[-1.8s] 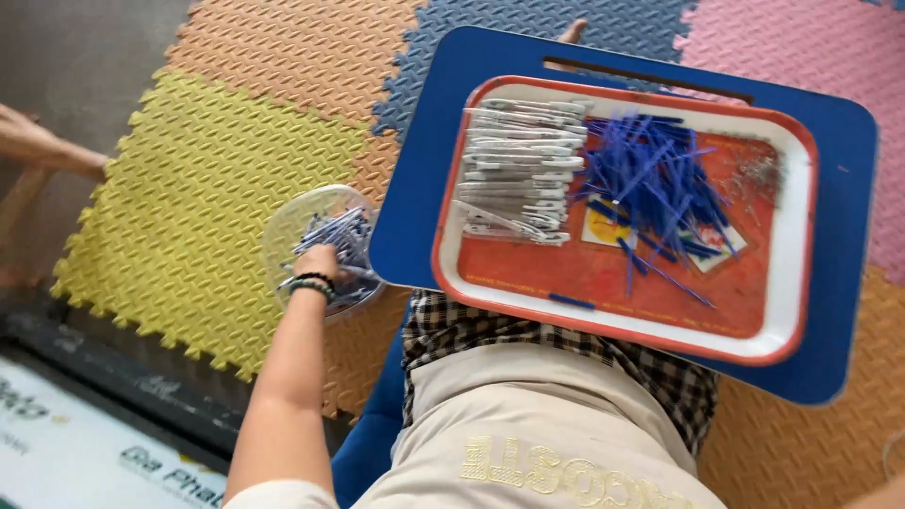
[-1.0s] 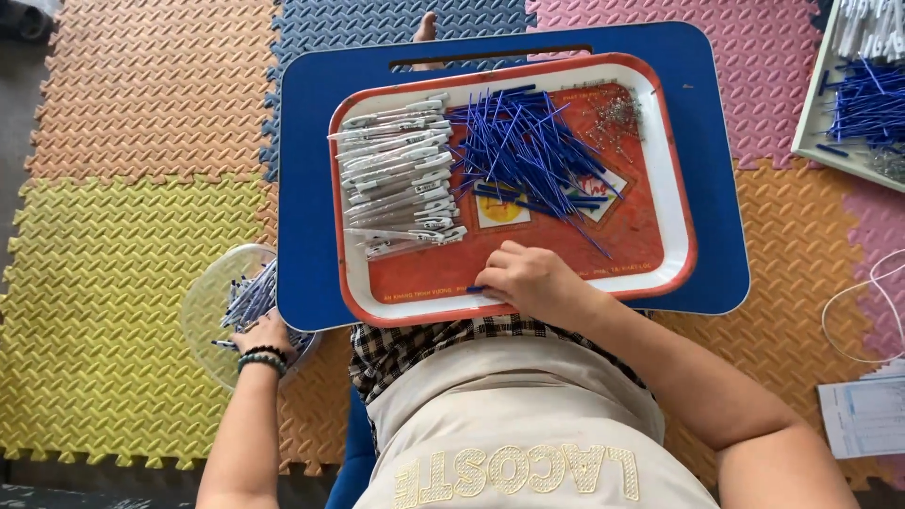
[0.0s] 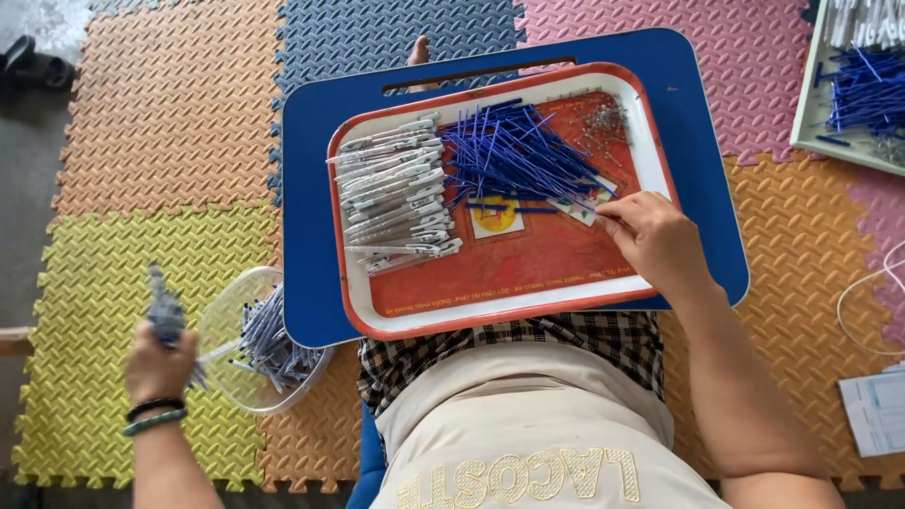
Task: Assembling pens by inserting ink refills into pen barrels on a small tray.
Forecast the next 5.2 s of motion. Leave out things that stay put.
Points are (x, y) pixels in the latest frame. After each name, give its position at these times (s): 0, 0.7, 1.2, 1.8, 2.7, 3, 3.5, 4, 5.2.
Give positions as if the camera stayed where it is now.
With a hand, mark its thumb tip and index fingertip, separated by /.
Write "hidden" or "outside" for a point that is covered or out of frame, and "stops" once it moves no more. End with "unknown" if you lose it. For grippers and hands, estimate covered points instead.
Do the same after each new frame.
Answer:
bunch of white and blue pens: (170, 328) (545, 210) (546, 230) (548, 220) stops
blue ink refill: (583, 206) hidden hidden hidden (551, 249) (543, 267) (539, 275) (526, 291) (544, 240)
clear pen barrel with white clip: hidden hidden hidden (506, 284) (473, 267) (478, 271) (477, 272) (473, 268) (473, 290)
left hand: (187, 328)/(167, 334) (526, 244)/(516, 209) (535, 288)/(526, 217) (496, 286)/(495, 280) (476, 275)/(467, 237) (480, 285)/(468, 244) (483, 287)/(468, 245) (474, 285)/(470, 240) (475, 297)/(482, 259)
right hand: (604, 220)/(601, 211) (613, 229)/(614, 221) (597, 236)/(597, 231) (603, 218)/(606, 213) (497, 264)/(508, 254) (484, 273)/(495, 265) (483, 276)/(493, 269) (494, 277)/(499, 269) (487, 239)/(486, 239)

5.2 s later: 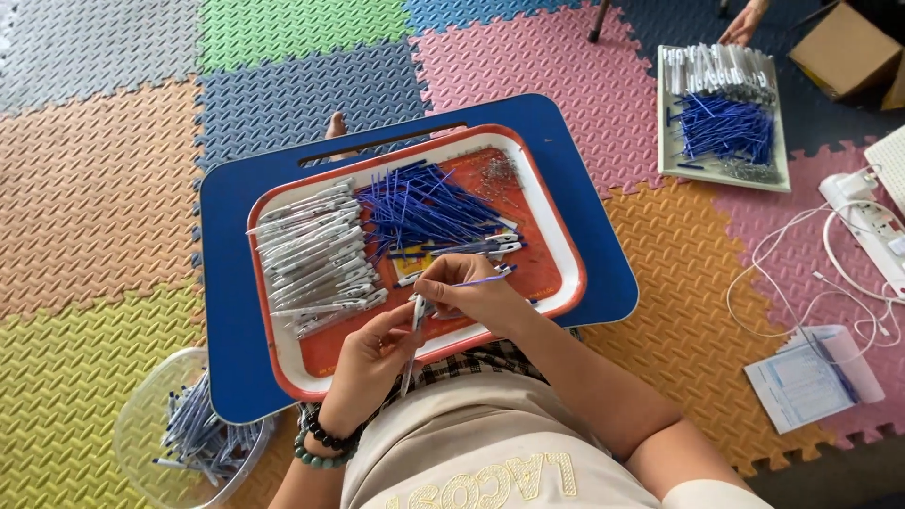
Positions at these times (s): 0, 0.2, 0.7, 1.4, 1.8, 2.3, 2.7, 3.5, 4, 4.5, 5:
blue ink refill: (472, 283) (474, 274) (511, 181) (463, 250) (462, 254) (462, 253) (456, 266) (482, 266) (478, 255) (475, 255) hidden
clear pen barrel with white clip: (414, 336) (409, 334) (401, 338) (378, 307) (368, 323) (388, 309) (361, 279) (344, 332) (331, 324) (344, 329) (298, 317)
blue ink refill: hidden hidden hidden (423, 262) (425, 262) (427, 271) (420, 281) (446, 270) (445, 252) (445, 253) hidden
left hand: (417, 343)/(420, 307) (414, 341)/(414, 304) (406, 339)/(406, 306) (382, 285)/(394, 278) (372, 302)/(388, 296) (387, 289)/(402, 292) (359, 267)/(385, 276) (359, 325)/(361, 319) (360, 322)/(361, 317) (361, 323)/(363, 319) (327, 310)/(321, 306)
right hand: (420, 287)/(421, 287) (420, 279)/(427, 286) (456, 175)/(464, 188) (420, 252)/(412, 262) (431, 255)/(413, 260) (432, 258)/(423, 266) (424, 280)/(407, 285) (443, 272)/(426, 276) (441, 260)/(427, 269) (440, 266)/(428, 274) (428, 293)/(418, 291)

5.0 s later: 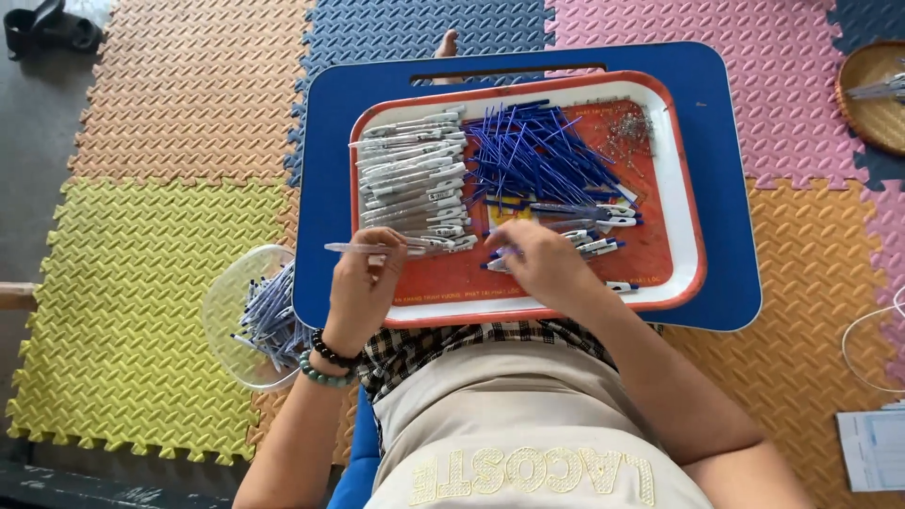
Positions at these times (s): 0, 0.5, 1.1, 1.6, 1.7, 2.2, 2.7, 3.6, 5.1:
blue ink refill: hidden hidden (601, 139) (590, 204) (625, 196) (643, 235) (651, 244) (556, 271) (543, 298)
clear pen barrel with white clip: (373, 249) (406, 219) hidden hidden hidden hidden hidden hidden hidden
clear pen barrel with white clip: hidden hidden hidden hidden hidden (538, 255) (516, 241) (487, 285) (487, 282)
left hand: (401, 248)/(396, 242) (406, 223)/(404, 207) (505, 328)/(497, 300) (470, 329)/(469, 319) (470, 315)/(470, 307) (539, 259)/(550, 246) (511, 246)/(540, 219) (486, 283)/(484, 244) (484, 287)/(475, 245)
right hand: (503, 252)/(493, 248) (505, 234)/(505, 233) (599, 148)/(599, 141) (585, 206)/(579, 191) (605, 218)/(597, 205) (623, 240)/(623, 243) (602, 257)/(607, 251) (492, 278)/(505, 271) (490, 283)/(500, 287)

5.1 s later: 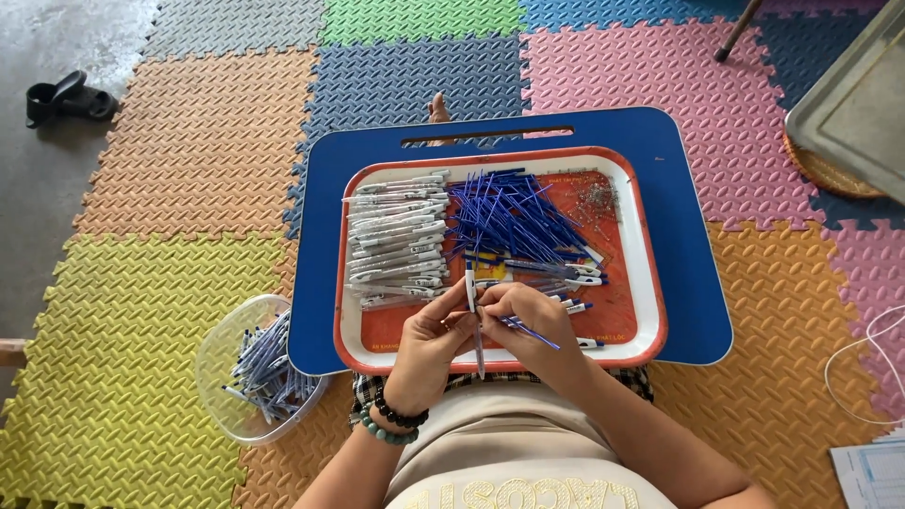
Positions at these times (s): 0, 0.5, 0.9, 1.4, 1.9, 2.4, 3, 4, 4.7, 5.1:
blue ink refill: (526, 329) (537, 277) hidden hidden hidden hidden hidden (604, 181) (628, 163) (590, 198)
clear pen barrel with white clip: (475, 317) (469, 320) (469, 323) (478, 347) (468, 357) (450, 344) (385, 284) hidden hidden hidden
blue ink refill: hidden hidden (471, 266) (507, 268) (500, 260) (500, 262) hidden hidden hidden hidden
clear pen barrel with white clip: hidden hidden hidden hidden hidden hidden hidden (498, 287) (498, 297) (429, 280)
left hand: (472, 321)/(463, 282) (467, 314)/(462, 279) (467, 322)/(465, 285) (476, 341)/(481, 305) (472, 351)/(478, 293) (452, 332)/(457, 284) (397, 285)/(400, 274) (478, 303)/(480, 289) (468, 302)/(464, 293) (400, 259)/(403, 235)
right hand: (477, 316)/(486, 320) (491, 282)/(499, 273) (478, 255)/(481, 259) (529, 215)/(517, 227) (524, 203)/(518, 212) (512, 197)/(509, 205) (480, 298)/(498, 279) (600, 195)/(601, 187) (619, 180)/(619, 175) (554, 228)/(565, 221)

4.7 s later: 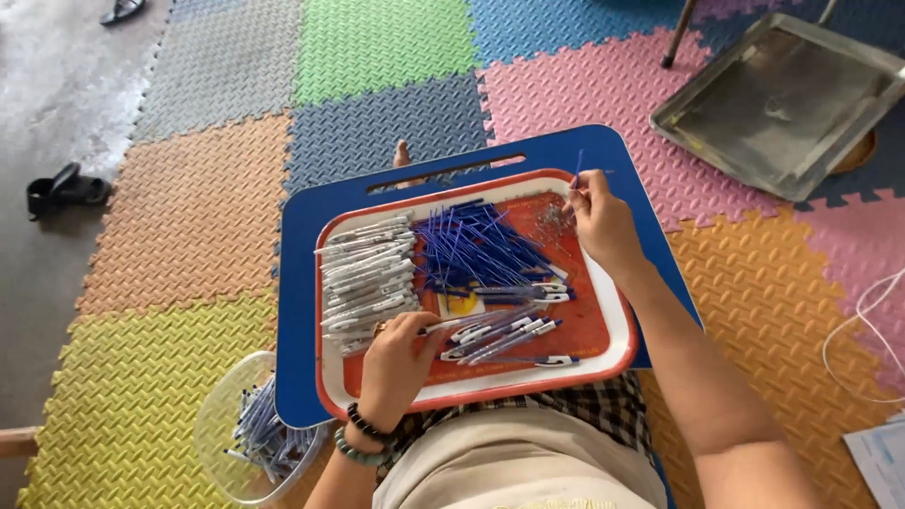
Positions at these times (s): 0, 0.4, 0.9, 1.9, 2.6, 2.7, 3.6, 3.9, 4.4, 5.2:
blue ink refill: (577, 173) (542, 211) (462, 267) (490, 318) (503, 278) hidden hidden hidden hidden hidden
clear pen barrel with white clip: (474, 318) (402, 312) (433, 314) (439, 336) (440, 339) (436, 341) (444, 364) (438, 366) (433, 377) (397, 383)
blue ink refill: hidden hidden hidden hidden hidden hidden (450, 303) (445, 305) (447, 296) (455, 325)
left hand: (445, 328)/(440, 320) (370, 296)/(372, 272) (423, 306)/(422, 285) (436, 337)/(422, 297) (437, 335)/(426, 300) (434, 337)/(426, 304) (440, 359)/(441, 323) (435, 360)/(438, 325) (434, 365)/(432, 320) (405, 354)/(419, 336)
right hand: (571, 189)/(571, 185) (514, 245)/(523, 237) (439, 293)/(442, 287) (439, 329)/(450, 325) (465, 295)/(468, 272) (479, 291)/(479, 246) (450, 289)/(444, 296) (449, 295)/(440, 301) (473, 252)/(476, 230) (460, 297)/(441, 312)

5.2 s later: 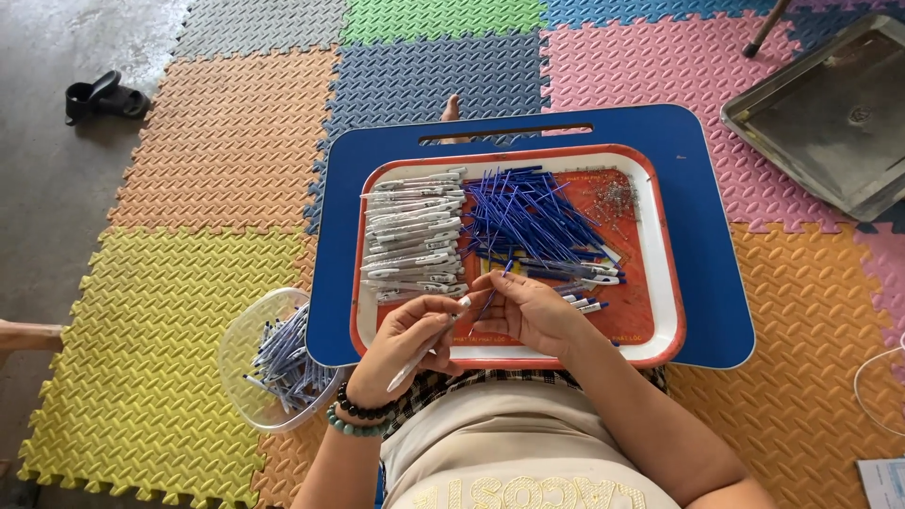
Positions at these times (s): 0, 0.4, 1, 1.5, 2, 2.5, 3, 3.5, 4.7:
blue ink refill: hidden hidden hidden (654, 200) (607, 233) (579, 262) (548, 296) (567, 299) (564, 329)
clear pen barrel with white clip: (428, 344) (433, 320) (411, 312) (416, 259) hidden hidden hidden hidden hidden
blue ink refill: (491, 297) (485, 310) (516, 279) hidden hidden hidden hidden hidden hidden
clear pen barrel with white clip: (584, 338) (584, 338) (584, 338) (584, 338) (584, 338) (572, 332) (517, 301) (501, 312) (513, 308)
left hand: (441, 316)/(456, 302) (450, 302)/(462, 303) (413, 290)/(417, 266) (428, 263)/(426, 240) (482, 272)/(459, 217) (454, 279)/(438, 238) (491, 317)/(499, 292) (477, 301)/(499, 286) (492, 308)/(504, 282)
right hand: (499, 269)/(478, 281) (486, 286)/(461, 294) (497, 290)/(487, 282) (631, 212)/(636, 202) (587, 258)/(584, 245) (586, 342)/(592, 327) (535, 299)/(520, 285) (517, 304)/(524, 302) (504, 307)/(518, 313)

